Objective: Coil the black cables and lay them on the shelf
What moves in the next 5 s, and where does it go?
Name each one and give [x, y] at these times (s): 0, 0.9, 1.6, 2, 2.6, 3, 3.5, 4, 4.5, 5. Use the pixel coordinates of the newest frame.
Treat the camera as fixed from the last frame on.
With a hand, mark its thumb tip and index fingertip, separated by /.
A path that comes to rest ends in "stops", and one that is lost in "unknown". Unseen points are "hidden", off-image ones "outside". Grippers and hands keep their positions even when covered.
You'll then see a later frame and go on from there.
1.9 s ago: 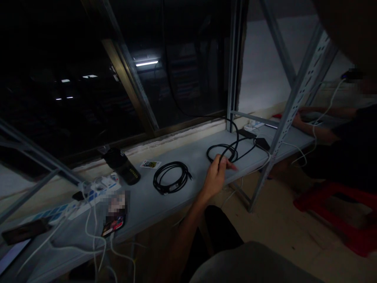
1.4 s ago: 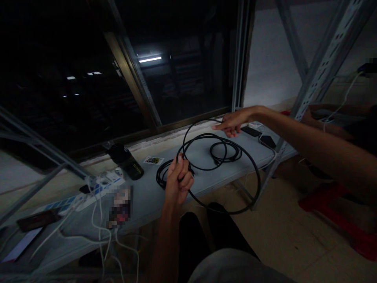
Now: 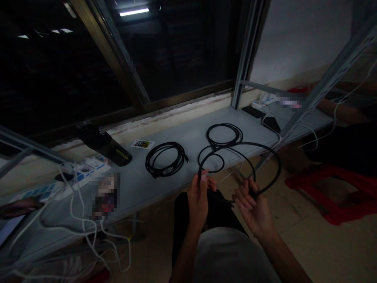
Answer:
black cable: [239, 169] [234, 168] [244, 179] [234, 160] [234, 162] [232, 160] [230, 167] [233, 175] [232, 181] [231, 181]
left hand: [205, 175]/[210, 174] [200, 155]/[204, 153] [216, 145]/[218, 146] [189, 140]/[189, 139] [205, 176]/[202, 166] [196, 169]/[195, 169] [206, 138]/[205, 143] [219, 151]/[218, 156] [217, 160]/[217, 156] [216, 159]/[214, 167]
right hand: [246, 180]/[244, 187] [252, 158]/[248, 175] [259, 158]/[253, 176] [257, 157]/[254, 172] [264, 150]/[266, 171] [257, 160]/[254, 177] [250, 170]/[240, 171] [234, 187]/[223, 190] [222, 199]/[214, 196] [228, 213]/[221, 196]

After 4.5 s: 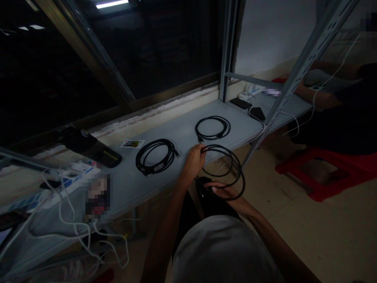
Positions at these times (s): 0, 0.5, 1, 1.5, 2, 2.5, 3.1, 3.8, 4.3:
black cable: [221, 171] [218, 171] [183, 172] [160, 160] [152, 149] [152, 150] [151, 153] stops
left hand: [206, 152]/[206, 149] [202, 151]/[201, 159] [170, 152]/[178, 140] [147, 144]/[152, 140] [135, 145]/[130, 144] [137, 161]/[135, 157] [104, 201]/[92, 204] [111, 203]/[97, 205] [111, 202]/[101, 206]
right hand: [211, 189]/[205, 187] [217, 200]/[211, 186] [197, 187]/[177, 162] [161, 138]/[166, 145] [133, 133]/[143, 129] [153, 135]/[152, 133] [215, 135]/[217, 126] [211, 140]/[216, 129] [211, 140]/[216, 130]

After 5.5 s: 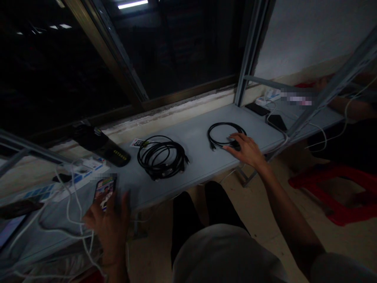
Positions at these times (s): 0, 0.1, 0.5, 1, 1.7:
left hand: [126, 196]/[118, 192] [126, 196]/[117, 192] [126, 190]/[112, 184] [149, 183]/[142, 175] [155, 186]/[152, 184]
right hand: [225, 147]/[228, 138] [225, 147]/[228, 139] [224, 147]/[228, 138] [224, 149]/[221, 145] [204, 149]/[200, 147]

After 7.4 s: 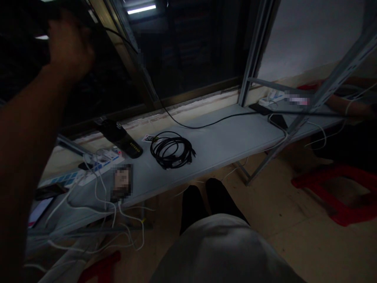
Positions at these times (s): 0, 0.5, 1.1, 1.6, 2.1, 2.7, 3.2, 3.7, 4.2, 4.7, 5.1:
black cable: hidden [221, 130] [224, 140] [210, 148] [228, 159] [220, 168] [188, 141] [172, 148] stops

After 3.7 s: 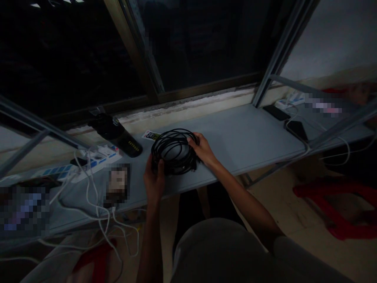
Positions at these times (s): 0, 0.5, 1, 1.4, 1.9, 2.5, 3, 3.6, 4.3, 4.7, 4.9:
left hand: [162, 160]/[154, 154] [158, 170]/[152, 162] [132, 200]/[122, 200] [132, 199]/[123, 200] [132, 193]/[120, 189] [128, 184]/[122, 176] [129, 182]/[120, 176] [130, 184]/[122, 180] [144, 180]/[141, 176] [148, 180]/[149, 177] [149, 180]/[149, 177]
right hand: [184, 137]/[189, 135] [192, 148]/[191, 138] [210, 158]/[211, 145] [210, 158]/[211, 149] stops

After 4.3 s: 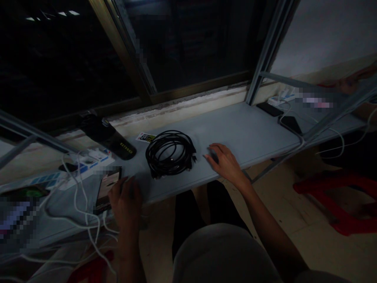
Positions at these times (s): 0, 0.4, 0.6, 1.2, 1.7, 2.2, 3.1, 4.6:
left hand: [137, 182]/[135, 178] [142, 182]/[144, 178] [142, 182]/[143, 179] [175, 166]/[167, 156] [176, 161]/[175, 152] [158, 135]/[159, 137] [155, 137]/[159, 136] [154, 137]/[154, 137]
right hand: [206, 156]/[206, 149] [206, 156]/[207, 149] [206, 156]/[207, 149] [205, 157]/[206, 149] [190, 153]/[188, 148] [189, 128]/[191, 130] [200, 127]/[197, 127] [199, 125]/[197, 124]

